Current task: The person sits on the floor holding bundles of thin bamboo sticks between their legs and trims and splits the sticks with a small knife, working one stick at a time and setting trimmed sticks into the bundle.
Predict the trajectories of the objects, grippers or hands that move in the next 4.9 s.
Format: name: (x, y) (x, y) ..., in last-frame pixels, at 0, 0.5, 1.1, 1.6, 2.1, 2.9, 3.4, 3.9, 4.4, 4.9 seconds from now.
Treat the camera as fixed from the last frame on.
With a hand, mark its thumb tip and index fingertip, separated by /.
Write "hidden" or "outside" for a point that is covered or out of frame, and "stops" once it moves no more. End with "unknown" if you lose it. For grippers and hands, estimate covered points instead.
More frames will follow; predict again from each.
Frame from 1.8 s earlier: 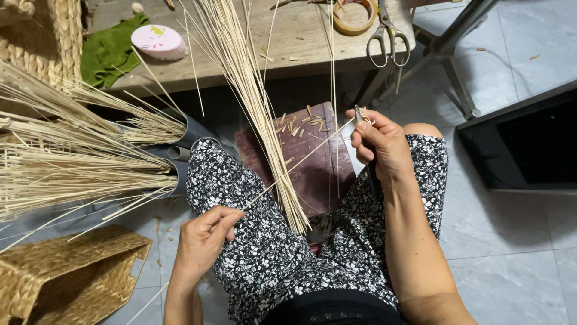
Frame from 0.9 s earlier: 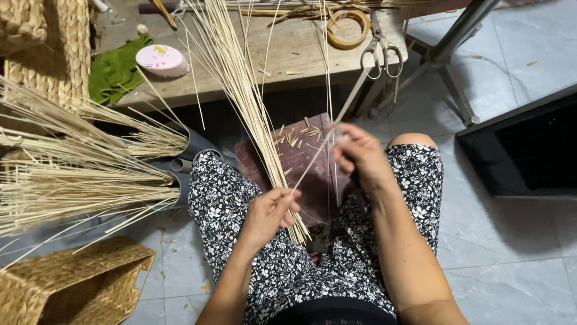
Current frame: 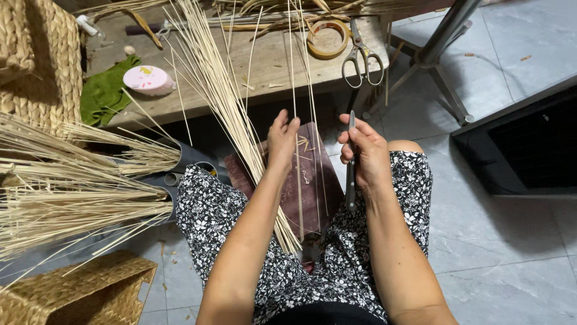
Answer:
small knife with black handle: (351, 161) (324, 169) (332, 148) (321, 151) (311, 154) (304, 162) (314, 165) (345, 147) (323, 174) (310, 174)
thin bamboo stick: hidden hidden hidden (240, 122) (227, 118) (248, 160) (272, 189) (236, 212) (241, 206) (262, 201)
left hand: (300, 110)/(287, 100) (329, 202)/(331, 200) (301, 158)/(303, 164) (254, 109)/(242, 105) (227, 100)/(225, 104) (257, 146)/(262, 150) (276, 188)/(279, 194) (234, 214)/(239, 217) (244, 202)/(249, 204) (262, 201)/(265, 206)
right hand: (354, 127)/(345, 117) (327, 136)/(320, 136) (329, 144)/(324, 137) (317, 139)/(310, 133) (306, 141)/(298, 135) (299, 159)/(292, 140) (307, 159)/(299, 151) (339, 139)/(330, 128) (312, 162)/(303, 142) (302, 168)/(292, 162)

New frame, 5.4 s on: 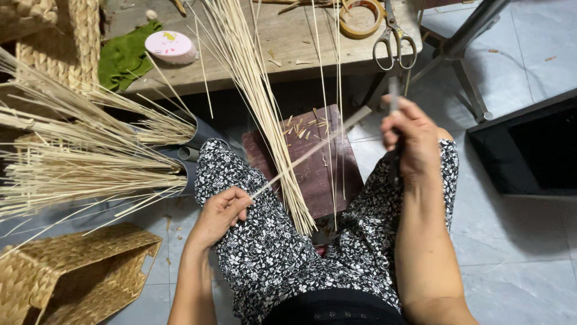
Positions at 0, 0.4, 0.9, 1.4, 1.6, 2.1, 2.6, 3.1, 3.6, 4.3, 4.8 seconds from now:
small knife with black handle: (395, 131) (332, 162) (326, 164) (320, 169) (319, 172) (322, 170) (361, 143) (341, 163) (340, 153) (373, 141) (332, 174)
thin bamboo stick: (250, 198) (262, 174) (273, 169) (279, 180) (272, 185) (285, 180) (263, 194) (266, 183) (282, 180) (70, 210) (225, 166)
left hand: (248, 199)/(250, 203) (266, 177)/(267, 177) (275, 170)/(278, 171) (291, 172)/(285, 165) (286, 173)/(283, 168) (285, 181)/(290, 183) (261, 197)/(265, 199) (268, 182)/(272, 183) (282, 183)/(285, 185) (96, 193)/(90, 196) (212, 178)/(209, 173)
right hand: (394, 113)/(387, 99) (325, 157)/(313, 140) (317, 162)/(304, 147) (308, 163)/(297, 156) (308, 166)/(297, 156) (313, 162)/(301, 150) (355, 129)/(349, 113) (329, 154)/(318, 130) (331, 146)/(321, 130) (369, 119)/(360, 107) (324, 167)/(306, 151)

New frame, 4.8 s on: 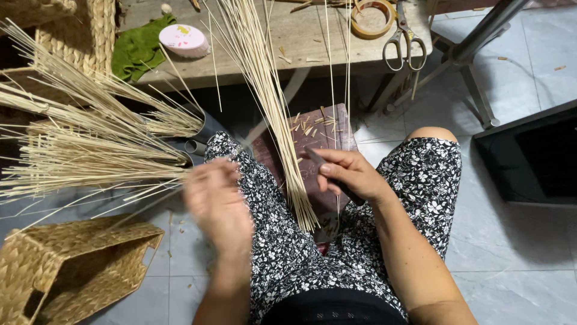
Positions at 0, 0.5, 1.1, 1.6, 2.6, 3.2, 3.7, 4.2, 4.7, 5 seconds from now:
small knife with black handle: (332, 174) (329, 167) (330, 163) (362, 148) (385, 140) (321, 170) (358, 145) (403, 134) (397, 135) (393, 135)
thin bamboo stick: (225, 161) (325, 143) (295, 167) (288, 170) (248, 174) (293, 169) (290, 172) (262, 185) (250, 127) (314, 94)
left hand: (213, 171)/(210, 166) (296, 178)/(303, 174) (286, 177)/(291, 176) (253, 198)/(259, 201) (239, 188)/(245, 187) (277, 185)/(284, 188) (250, 203)/(257, 206) (223, 211)/(230, 212) (251, 126)/(255, 119) (316, 81)/(320, 76)
right hand: (323, 167)/(307, 150) (316, 160)/(305, 144) (319, 155)/(310, 141) (355, 132)/(349, 116) (382, 116)/(376, 98) (314, 162)/(304, 148) (354, 134)/(346, 121) (402, 113)/(397, 98) (402, 113)/(397, 98) (397, 112)/(390, 98)

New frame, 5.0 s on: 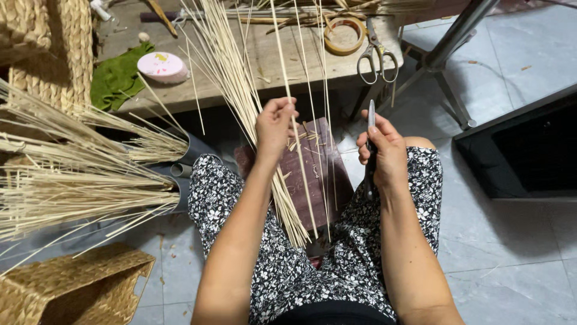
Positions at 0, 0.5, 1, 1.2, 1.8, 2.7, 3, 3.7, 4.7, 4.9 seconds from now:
small knife with black handle: (371, 148) (354, 150) (296, 172) (290, 173) (293, 168) (332, 160) (393, 179) (354, 179) (326, 258) (329, 270)
thin bamboo stick: (292, 113) (308, 112) stops
thin bamboo stick: hidden hidden hidden hidden hidden (319, 129) (418, 130) (309, 199) (227, 229) (260, 248)
left hand: (292, 101)/(295, 96) (279, 131)/(278, 125) (271, 134)/(248, 130) (272, 139)/(266, 136) (269, 140)/(267, 136) (269, 137)/(269, 138) (270, 137)/(270, 137) (298, 219)/(311, 217) (210, 261)/(221, 246) (245, 268)/(257, 257)
right hand: (371, 126)/(365, 113) (350, 132)/(343, 121) (275, 163)/(276, 161) (265, 162)/(267, 163) (272, 153)/(272, 158) (322, 133)/(318, 136) (409, 152)/(401, 152) (344, 150)/(342, 152) (320, 243)/(309, 232) (322, 259)/(307, 229)

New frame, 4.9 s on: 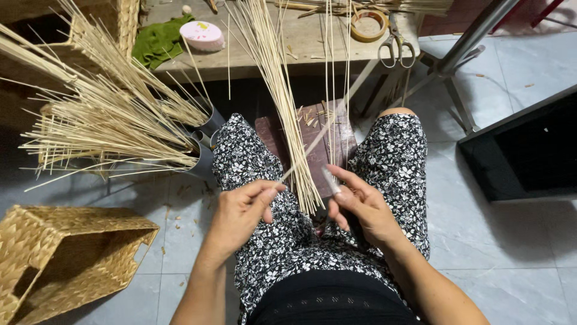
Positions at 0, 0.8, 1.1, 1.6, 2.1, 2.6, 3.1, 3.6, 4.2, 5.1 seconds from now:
small knife with black handle: (344, 206) (371, 159) (407, 152) (323, 195) (363, 165) (392, 150) (309, 203) (317, 179) (379, 149) (356, 170)
thin bamboo stick: (287, 176) (284, 189) (267, 188) (299, 173) (292, 180) (168, 132) (258, 153) (269, 164) (246, 154) (247, 147)
left hand: (273, 190)/(283, 185) (256, 208)/(267, 208) (232, 210)/(243, 209) (282, 189)/(293, 190) (272, 197)/(281, 200) (174, 143)/(181, 131) (239, 154)/(241, 149) (262, 169)/(265, 164) (224, 164)/(228, 159) (230, 158)/(232, 153)
right hand: (340, 193)/(327, 171) (368, 153)/(362, 136) (409, 133)/(406, 119) (318, 194)/(303, 169) (358, 147)/(351, 127) (396, 128)/(388, 111) (297, 202)/(282, 163) (308, 172)/(302, 144) (374, 136)/(377, 109) (347, 156)/(343, 127)

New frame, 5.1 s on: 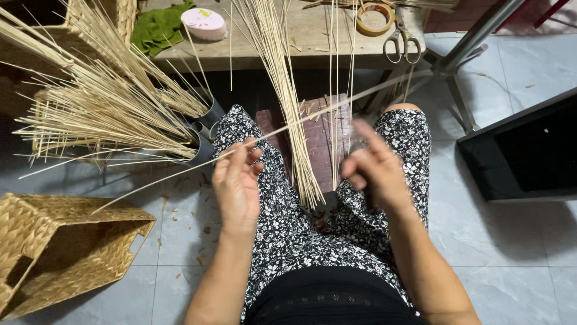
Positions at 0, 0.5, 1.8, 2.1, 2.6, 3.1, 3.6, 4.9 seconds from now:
small knife with black handle: (365, 167) (326, 168) (423, 139) (407, 150) (418, 145) (307, 179) (333, 157) (314, 176)
thin bamboo stick: (255, 141) (274, 148) (241, 147) (239, 147) (237, 149) (282, 148) (291, 145) (287, 147)
left hand: (238, 151)/(240, 146) (263, 155)/(266, 150) (220, 155)/(222, 152) (219, 155)/(221, 152) (221, 155)/(222, 152) (272, 155)/(273, 151) (269, 155)/(271, 152) (276, 154)/(277, 152)
right hand: (356, 153)/(354, 123) (314, 158)/(311, 129) (425, 123)/(438, 97) (411, 130)/(410, 107) (419, 120)/(439, 92) (304, 174)/(295, 142) (327, 151)/(324, 124) (309, 174)/(300, 146)

